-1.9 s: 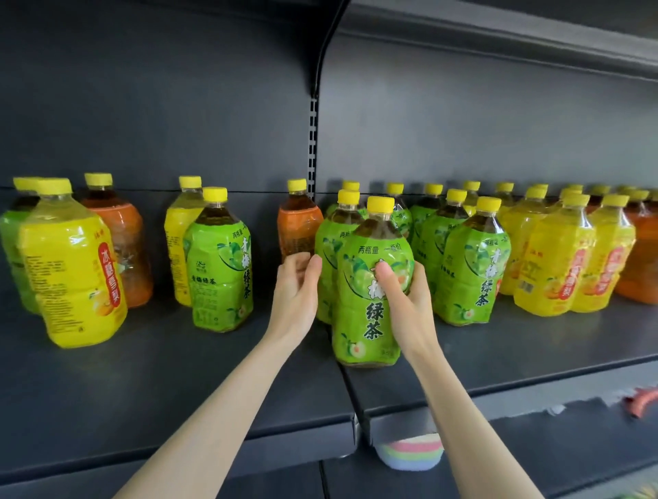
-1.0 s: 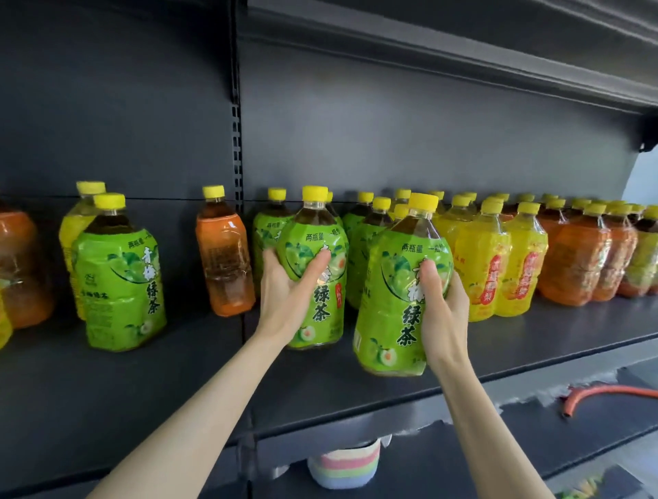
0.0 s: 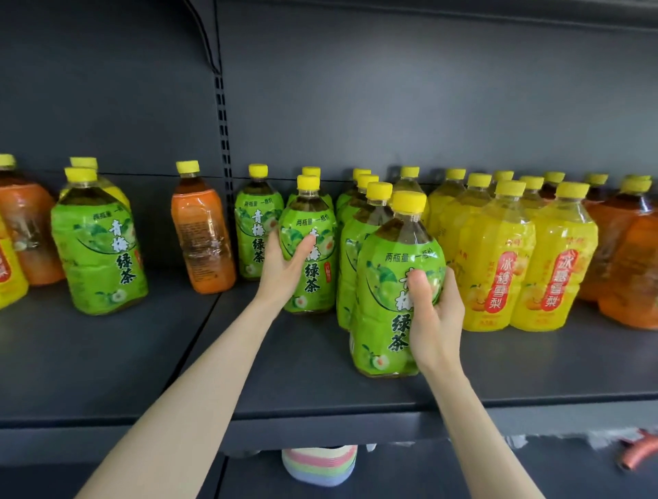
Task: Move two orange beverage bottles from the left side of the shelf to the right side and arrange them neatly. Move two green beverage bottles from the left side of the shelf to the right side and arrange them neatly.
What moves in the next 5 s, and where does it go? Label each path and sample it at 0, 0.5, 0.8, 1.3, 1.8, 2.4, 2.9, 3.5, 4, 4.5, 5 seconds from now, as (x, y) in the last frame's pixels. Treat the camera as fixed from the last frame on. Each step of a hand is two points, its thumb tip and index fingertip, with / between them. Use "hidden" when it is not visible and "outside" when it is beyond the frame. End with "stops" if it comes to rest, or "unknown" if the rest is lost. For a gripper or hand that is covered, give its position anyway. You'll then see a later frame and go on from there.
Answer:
green tea bottle: (396, 291) (395, 291) (397, 290) (396, 291) (355, 297) (310, 273) (309, 263) (309, 262) (315, 264) stops
green tea bottle: (307, 247) (307, 241) (308, 240) (308, 241) (296, 225) stops
left hand: (313, 233)/(277, 219) (310, 227)/(275, 215) (310, 230)/(276, 214) (311, 229)/(281, 216) (302, 251)/(326, 243) (315, 250)/(291, 227) (317, 242)/(293, 216) (317, 240)/(283, 220) (283, 260)/(281, 252) (107, 245)/(110, 246) (109, 235)/(59, 199)
right hand: (413, 267)/(416, 255) (418, 271)/(416, 262) (418, 272)/(411, 261) (410, 270)/(411, 257) (365, 280)/(378, 259) (359, 252)/(409, 224) (363, 260)/(396, 234) (362, 261)/(395, 234) (374, 262)/(399, 231) (200, 238)/(205, 239) (150, 217)/(182, 201)

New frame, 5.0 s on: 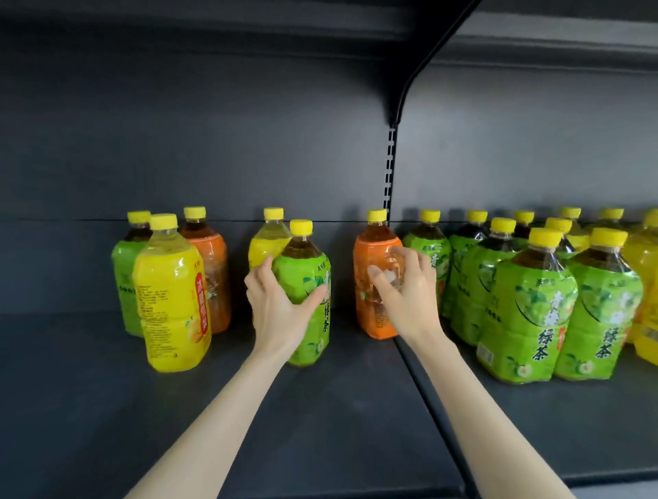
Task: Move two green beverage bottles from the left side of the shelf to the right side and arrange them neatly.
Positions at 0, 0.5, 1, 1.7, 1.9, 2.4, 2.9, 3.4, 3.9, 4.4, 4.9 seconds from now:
green tea bottle: (303, 293) (309, 287) (298, 267) stops
orange tea bottle: (377, 276) (378, 276) (359, 305) (275, 317) (264, 313) (269, 316) (271, 313) (248, 325) (250, 336) (439, 380) hidden
orange tea bottle: (209, 270) (209, 270) (209, 270) (209, 270) (209, 270) (209, 273) (223, 277) (176, 327) (182, 325) (312, 335) outside
yellow pear drink bottle: (172, 296) (172, 296) (172, 296) (163, 292) (128, 291) (103, 297) (103, 297) (103, 297) (103, 297) (103, 297) hidden
left hand: (328, 286)/(272, 251) (331, 282)/(279, 247) (278, 291)/(261, 273) (176, 301)/(117, 273) (143, 300)/(77, 273) (203, 243)/(165, 217) (228, 249)/(191, 227) (117, 262)/(127, 250) (133, 336)/(142, 309) (245, 360)/(281, 308) unknown
right hand: (373, 267)/(390, 250) (360, 267)/(396, 233) (338, 294)/(385, 250) (230, 308)/(300, 265) (217, 305)/(288, 264) (227, 306)/(294, 262) (230, 304)/(294, 261) (247, 309)/(297, 274) (197, 333)/(255, 309) (422, 379)/(434, 346) unknown

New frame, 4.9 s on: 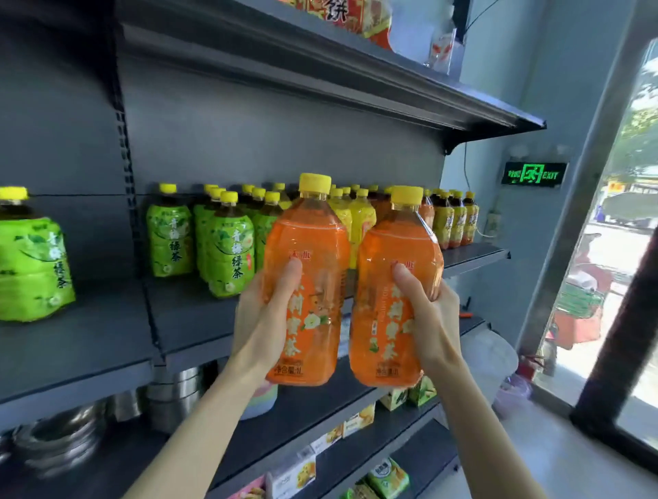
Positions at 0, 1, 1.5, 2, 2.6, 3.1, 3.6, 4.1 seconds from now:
orange tea bottle: (396, 290) (474, 227) (445, 223) (442, 225) stops
orange tea bottle: (305, 284) (426, 232) (406, 231) (401, 230) (385, 227) (382, 225) (372, 220) (377, 219)
left hand: (292, 259)/(303, 259) (441, 215)/(426, 219) (427, 217)/(408, 220) (424, 229)/(398, 219) (400, 227)/(381, 219) (393, 238)/(388, 202) (374, 217)/(376, 195) (386, 211)/(383, 195)
right hand: (394, 269)/(388, 271) (474, 217)/(466, 220) (448, 216)/(434, 216) (445, 218)/(431, 218) (442, 218)/(427, 217) (440, 218)/(429, 217) (436, 220)/(429, 217) (443, 218)/(428, 216)

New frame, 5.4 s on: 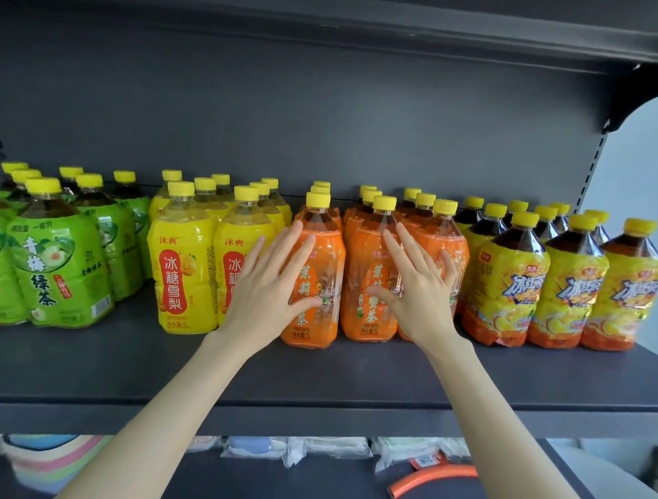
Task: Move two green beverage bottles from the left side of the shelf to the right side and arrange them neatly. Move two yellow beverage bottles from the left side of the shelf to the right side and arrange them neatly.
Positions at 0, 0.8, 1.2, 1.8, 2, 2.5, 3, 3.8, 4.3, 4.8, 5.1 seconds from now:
left hand: (323, 301)/(308, 233) (323, 308)/(287, 257) (324, 308)/(285, 260) (368, 302)/(292, 257) (365, 301)/(292, 257) (338, 298)/(308, 270) (63, 248)/(66, 258) outside outside outside outside
right hand: (369, 285)/(387, 228) (371, 327)/(392, 267) (367, 323)/(390, 263) (400, 304)/(465, 261) (399, 304)/(463, 262) (412, 319)/(429, 289) (225, 253)/(233, 252) outside outside outside outside

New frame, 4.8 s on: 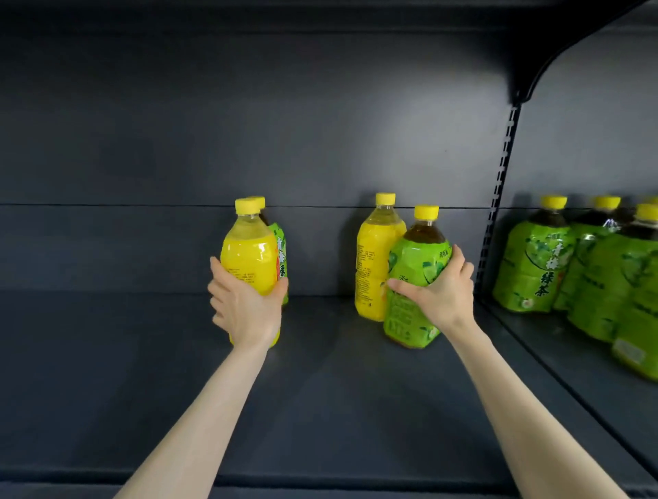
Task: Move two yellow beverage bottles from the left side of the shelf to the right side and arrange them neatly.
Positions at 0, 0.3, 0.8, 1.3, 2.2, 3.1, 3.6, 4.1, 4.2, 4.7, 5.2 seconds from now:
green tea bottle: (418, 280) (401, 284) (401, 286) (392, 293) (621, 373) outside outside outside outside outside outside
green tea bottle: (278, 247) (278, 247) (260, 258) (270, 285) (451, 360) outside outside outside (654, 330) (581, 293) (559, 277)
yellow pear drink bottle: (251, 272) (301, 275) (330, 269) stops
left hand: (288, 278)/(214, 257) (324, 278)/(279, 252) (280, 237)/(227, 236) (285, 278)/(244, 249) (508, 355)/(462, 307) outside outside outside outside/(638, 293) (615, 280)/(558, 269) (587, 265)/(522, 254)
right hand: (385, 281)/(451, 245) (366, 275)/(424, 253) (393, 264)/(429, 244) (361, 282)/(412, 281) outside/(604, 327) outside outside outside outside outside outside

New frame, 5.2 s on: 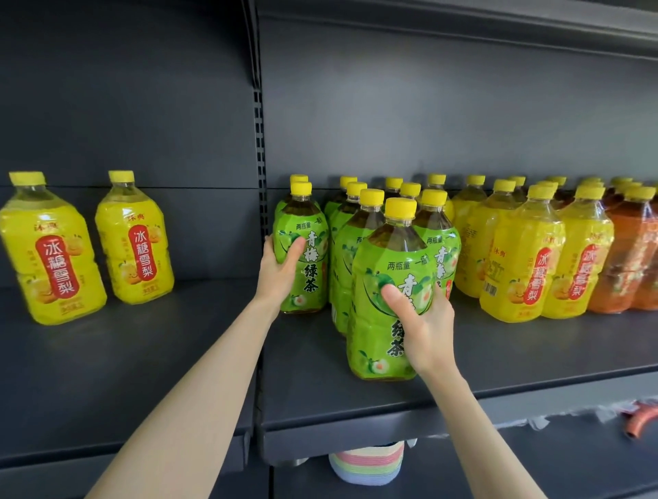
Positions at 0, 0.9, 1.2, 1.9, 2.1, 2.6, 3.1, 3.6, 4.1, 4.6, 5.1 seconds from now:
green tea bottle: (392, 293) (368, 301) (324, 297) (307, 271) stops
green tea bottle: (301, 250) (283, 225) stops
yellow pear drink bottle: (50, 252) (50, 252) (50, 252) (50, 252) (50, 252) (50, 252) (50, 252) (50, 252) (47, 251) (44, 250) (15, 240)
left hand: (302, 237)/(273, 231) (305, 265)/(306, 254) (329, 283)/(301, 256) (311, 262)/(287, 243) (307, 260)/(283, 243) (310, 261)/(286, 245) (195, 257)/(201, 260) (21, 251)/outside (39, 237)/(12, 218) (18, 236)/(31, 230) outside/(9, 202)
right hand: (381, 280)/(406, 260) (381, 290)/(395, 283) (353, 289)/(346, 291) (360, 269)/(392, 224) (359, 270)/(392, 224) (355, 273)/(391, 224) (274, 241)/(279, 244) (97, 244)/(110, 248) (105, 223)/(159, 214) (97, 234)/(148, 229) (77, 210)/(150, 218)

